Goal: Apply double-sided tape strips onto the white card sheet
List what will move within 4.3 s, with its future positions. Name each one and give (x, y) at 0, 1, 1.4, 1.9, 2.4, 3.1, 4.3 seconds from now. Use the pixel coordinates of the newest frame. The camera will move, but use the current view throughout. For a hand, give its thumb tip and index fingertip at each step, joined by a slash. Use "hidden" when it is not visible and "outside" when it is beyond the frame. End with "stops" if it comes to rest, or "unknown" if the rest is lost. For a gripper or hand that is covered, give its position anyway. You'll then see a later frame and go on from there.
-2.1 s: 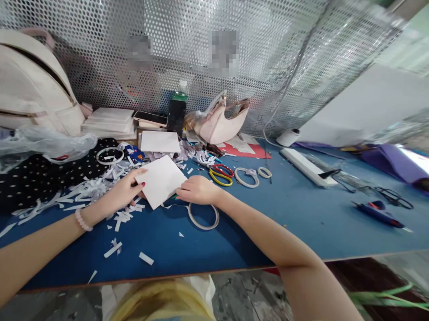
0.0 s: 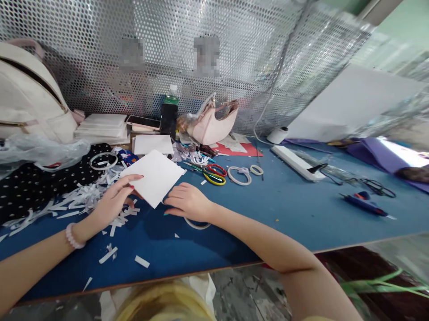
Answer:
white card sheet: (154, 177) (140, 166) (147, 171) (167, 202) (166, 208) (175, 218) (172, 210)
large thin double-sided tape roll: (197, 218) (202, 212) (207, 204) (213, 201) (215, 205) (205, 230) (211, 211)
left hand: (136, 188)/(142, 179) (119, 173)/(119, 167) (121, 168)/(105, 179) (147, 195)/(144, 191) (144, 206)/(145, 191) (155, 213)/(158, 217) (140, 208)/(149, 211)
right hand: (163, 213)/(166, 205) (177, 190)/(171, 192) (186, 184)/(185, 183) (193, 183)/(188, 176) (185, 197)/(182, 192) (171, 224)/(164, 220) (192, 203)/(187, 202)

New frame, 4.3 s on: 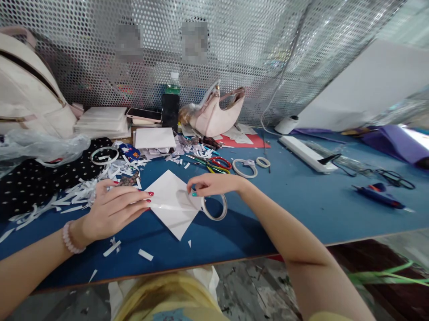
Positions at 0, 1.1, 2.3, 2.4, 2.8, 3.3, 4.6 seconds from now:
white card sheet: (174, 204) (170, 214) (168, 218) (167, 217) (168, 217) (167, 217) (179, 231)
large thin double-sided tape roll: (214, 204) (219, 195) (210, 189) stops
left hand: (141, 203)/(151, 206) (148, 214)/(154, 216) (145, 208)/(161, 210) (145, 207)/(161, 209) (145, 204)/(159, 207) (144, 196)/(154, 201) (148, 209)/(158, 211)
right hand: (194, 197)/(189, 196) (201, 188)/(203, 192) (164, 204)/(161, 206) (167, 202)/(163, 205) (166, 201)/(163, 202) (167, 195)/(165, 197) (166, 211)/(161, 216)

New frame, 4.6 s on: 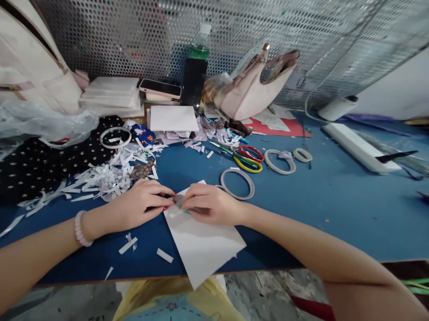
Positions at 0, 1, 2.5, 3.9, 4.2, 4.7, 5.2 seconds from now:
left hand: (165, 204)/(176, 205) (161, 213)/(171, 213) (154, 231)/(171, 219) (155, 229)/(170, 223) (157, 227)/(172, 221) (156, 227)/(169, 222) (155, 229)/(168, 223)
right hand: (186, 208)/(181, 214) (183, 216)/(180, 219) (184, 212)/(181, 216) (183, 213)/(182, 217) (183, 213)/(182, 217) (198, 192)/(191, 192) (201, 199)/(210, 204)

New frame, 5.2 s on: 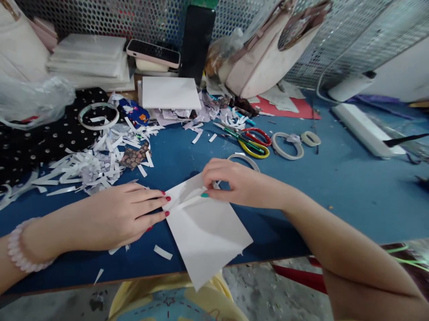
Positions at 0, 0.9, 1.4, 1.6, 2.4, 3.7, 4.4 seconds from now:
left hand: (150, 225)/(165, 217) (148, 225)/(165, 218) (149, 224)/(165, 218) (148, 224)/(166, 218) (148, 226)/(165, 219) (179, 208)/(186, 205) (184, 205)/(199, 197)
right hand: (203, 190)/(212, 195) (198, 190)/(212, 190) (199, 189)/(213, 190) (198, 189)/(212, 190) (198, 188)/(211, 191) (217, 178)/(215, 178) (222, 174)/(219, 176)

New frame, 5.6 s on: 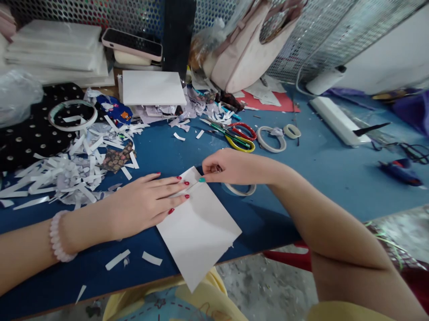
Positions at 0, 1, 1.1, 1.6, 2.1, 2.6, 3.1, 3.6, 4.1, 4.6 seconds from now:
white card sheet: (196, 226) (196, 226) (196, 227) (208, 204) (284, 216) (294, 161) (163, 172) stops
large thin double-sided tape roll: (239, 185) (240, 187) (239, 188) (250, 177) (237, 186) (225, 195) (213, 203) (216, 202) stops
green-handled scissors: (225, 132) (225, 132) (225, 132) (225, 132) (225, 132) (225, 132) (225, 132) (218, 125) (218, 129) (245, 157)
left hand: (172, 208)/(189, 200) (172, 209)/(186, 203) (173, 210)/(185, 204) (158, 189)/(160, 178) (226, 185)/(212, 170) (251, 134)/(222, 133) (134, 176)/(126, 176) (148, 215)/(166, 201) (157, 226)/(173, 212) (156, 225)/(172, 213)
right hand: (202, 178)/(211, 182) (192, 180)/(208, 180) (186, 182)/(207, 180) (200, 153)/(229, 155) (322, 127)/(353, 153) (347, 174)/(360, 203) (207, 221)/(185, 206) (219, 130)/(215, 128) (220, 129)/(212, 127) (194, 193)/(197, 188)

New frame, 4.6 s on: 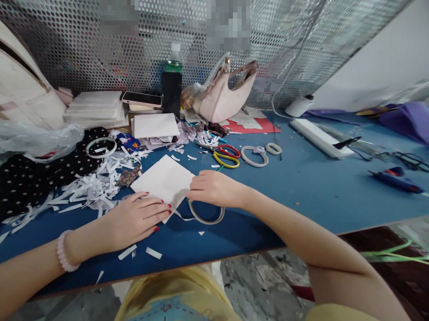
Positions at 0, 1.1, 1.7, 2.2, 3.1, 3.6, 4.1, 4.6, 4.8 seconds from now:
white card sheet: (165, 185) (165, 186) (163, 188) (166, 190) (168, 186) (170, 184) (143, 143) (159, 181) (168, 197)
large thin double-sided tape roll: (206, 208) (206, 208) (206, 208) (206, 208) (206, 208) (210, 206) (212, 207) (215, 183) (205, 191)
green-handled scissors: (219, 169) (212, 156) (224, 156) stops
left hand: (159, 223)/(172, 216) (160, 224)/(172, 216) (144, 200)/(149, 177) (142, 197)/(149, 182) (138, 197)/(146, 183) (139, 188)/(145, 189) (101, 161)/(102, 154) (130, 171)/(129, 168) (143, 180)/(142, 177)
right hand: (187, 199)/(191, 197) (198, 173)/(196, 175) (187, 199)/(180, 186) (185, 202)/(174, 185) (186, 196)/(178, 181) (197, 200)/(196, 191) (204, 209)/(204, 216) (217, 182)/(210, 184) (208, 190)/(203, 195)

